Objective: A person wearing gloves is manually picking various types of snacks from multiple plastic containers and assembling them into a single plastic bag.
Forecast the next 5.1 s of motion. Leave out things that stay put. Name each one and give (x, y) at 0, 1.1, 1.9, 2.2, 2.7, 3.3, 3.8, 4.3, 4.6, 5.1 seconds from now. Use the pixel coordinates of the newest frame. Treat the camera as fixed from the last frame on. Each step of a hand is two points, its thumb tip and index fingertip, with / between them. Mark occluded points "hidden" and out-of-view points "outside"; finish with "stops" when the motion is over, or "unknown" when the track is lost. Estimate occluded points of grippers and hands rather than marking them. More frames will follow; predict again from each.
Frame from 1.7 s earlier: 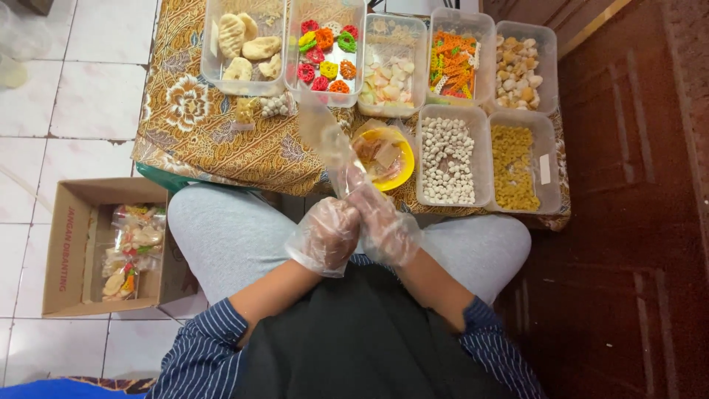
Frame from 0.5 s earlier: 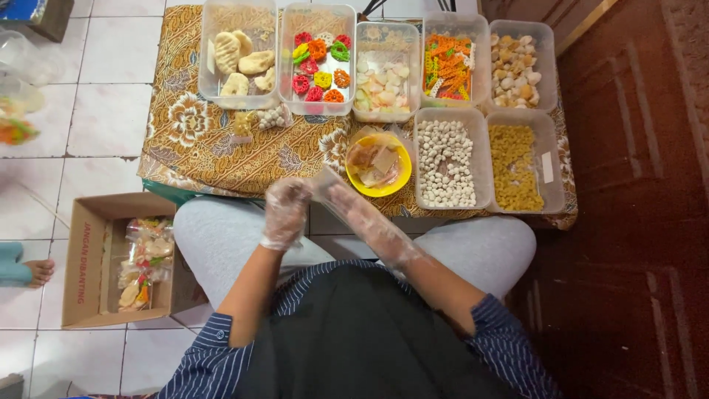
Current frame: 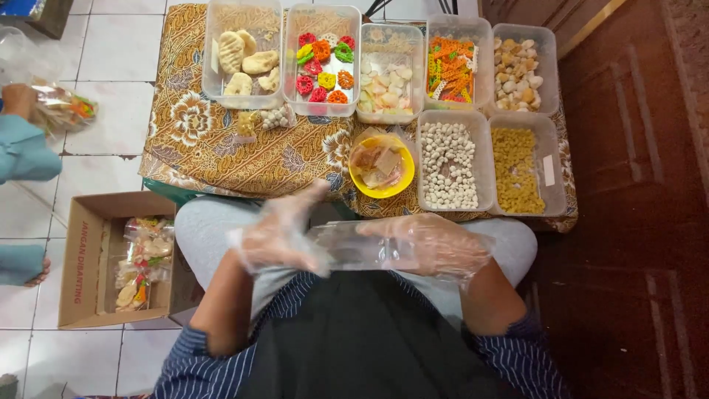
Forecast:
clear plastic bag: (360, 246) (277, 201) (282, 187) (298, 171) (326, 148) (304, 164) (316, 175) (323, 178) (320, 176) (315, 177)
pale thin cracker: hidden hidden hidden (398, 84) (323, 122) hidden hidden hidden hidden hidden
pale thin cracker: hidden hidden hidden hidden hidden hidden (393, 86) (341, 134) hidden hidden
left hand: (312, 265)/(327, 184) (275, 185)/(279, 150) (302, 210)/(284, 147) (316, 193)/(292, 131) (331, 172)/(294, 122) (327, 182)/(309, 131) (329, 190)/(331, 149) (342, 194)/(331, 146) (331, 197)/(328, 148) (324, 200)/(323, 147)
right hand: (395, 219)/(365, 220) (392, 80)/(404, 54) (379, 100)/(382, 95) (391, 93)/(394, 87) (376, 108)/(346, 101) (385, 55)/(384, 57) (394, 86)/(397, 88) (368, 134)/(361, 123) (371, 69)/(375, 64) (376, 85)/(380, 85)

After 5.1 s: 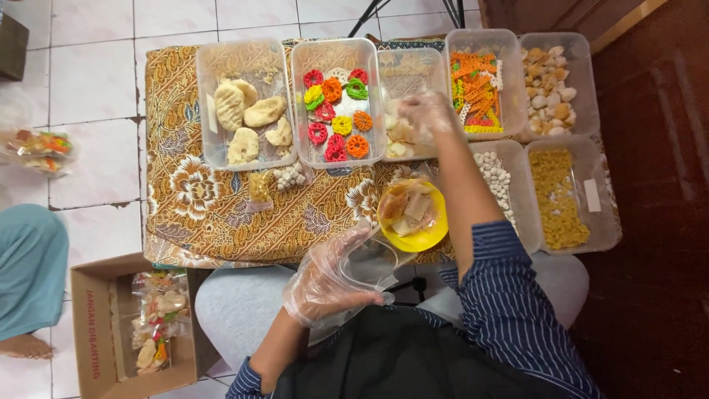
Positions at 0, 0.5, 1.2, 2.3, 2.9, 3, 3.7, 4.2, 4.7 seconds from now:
clear plastic bag: (367, 269) (384, 271) (375, 268) (373, 270) (368, 268) (370, 268) (370, 270) (371, 271) (377, 281)
pale thin cracker: hidden hidden hidden hidden (419, 140) (412, 173) hidden hidden hidden
left hand: (385, 303)/(366, 226) (411, 302)/(384, 227) (401, 295)/(376, 223) (397, 299)/(376, 228) (391, 295)/(372, 227) (393, 295)/(373, 228) (395, 301)/(375, 228) (393, 298)/(374, 230) (400, 311)/(384, 237)
right hand: (396, 115)/(400, 113) (431, 129)/(433, 116) (413, 125)/(410, 127) (408, 149)/(410, 146) (419, 148)/(421, 142) (415, 175)/(416, 170) (417, 150)/(418, 146) (409, 191)/(410, 181) (418, 148)/(418, 141)

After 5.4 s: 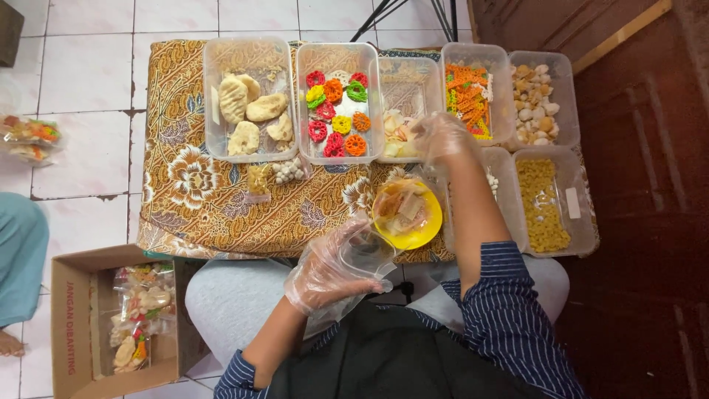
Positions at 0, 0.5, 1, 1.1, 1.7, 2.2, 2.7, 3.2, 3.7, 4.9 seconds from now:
pale thin cracker: (417, 131) (378, 250) hidden hidden hidden hidden hidden hidden hidden hidden
pale thin cracker: hidden hidden hidden hidden hidden hidden hidden (409, 165) (404, 225) hidden
left hand: (382, 283)/(367, 218) (391, 289)/(378, 221) (384, 285)/(371, 222) (381, 286)/(365, 219) (384, 287)/(367, 218) (391, 289)/(372, 219) (390, 289)/(369, 219) (389, 287)/(372, 223) (392, 296)/(375, 227) (390, 288)/(375, 221)
right hand: (415, 149)/(414, 140) (405, 229)/(402, 217) (390, 154)/(390, 147) (390, 151)/(393, 146) (400, 156)/(403, 149) (408, 148)/(406, 135) (401, 152)/(405, 146) (407, 174)/(409, 169) (416, 221)/(417, 215) (416, 178)/(417, 167)

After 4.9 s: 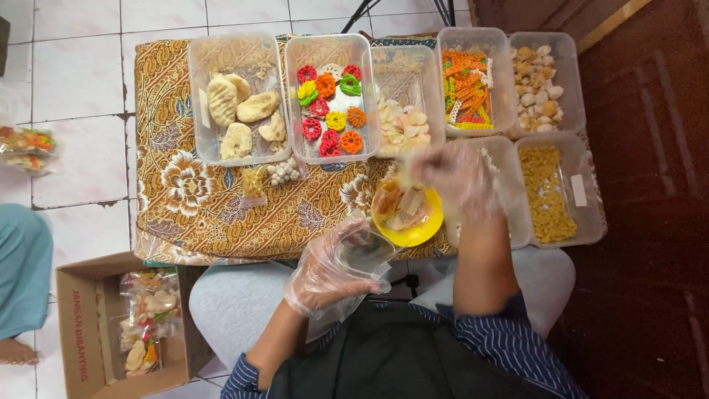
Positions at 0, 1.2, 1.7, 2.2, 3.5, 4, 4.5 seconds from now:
clear plastic bag: (361, 257) (363, 254) (365, 259) (362, 253) (366, 258) (364, 252) (376, 263)
pale thin cracker: hidden hidden hidden hidden hidden (406, 104) (410, 209)
right hand: (413, 172)/(414, 161) (409, 120)/(407, 122) (406, 113)/(388, 96) (398, 123)/(401, 116) (415, 123)/(415, 103) (409, 126)/(404, 114) (412, 232)/(405, 219)

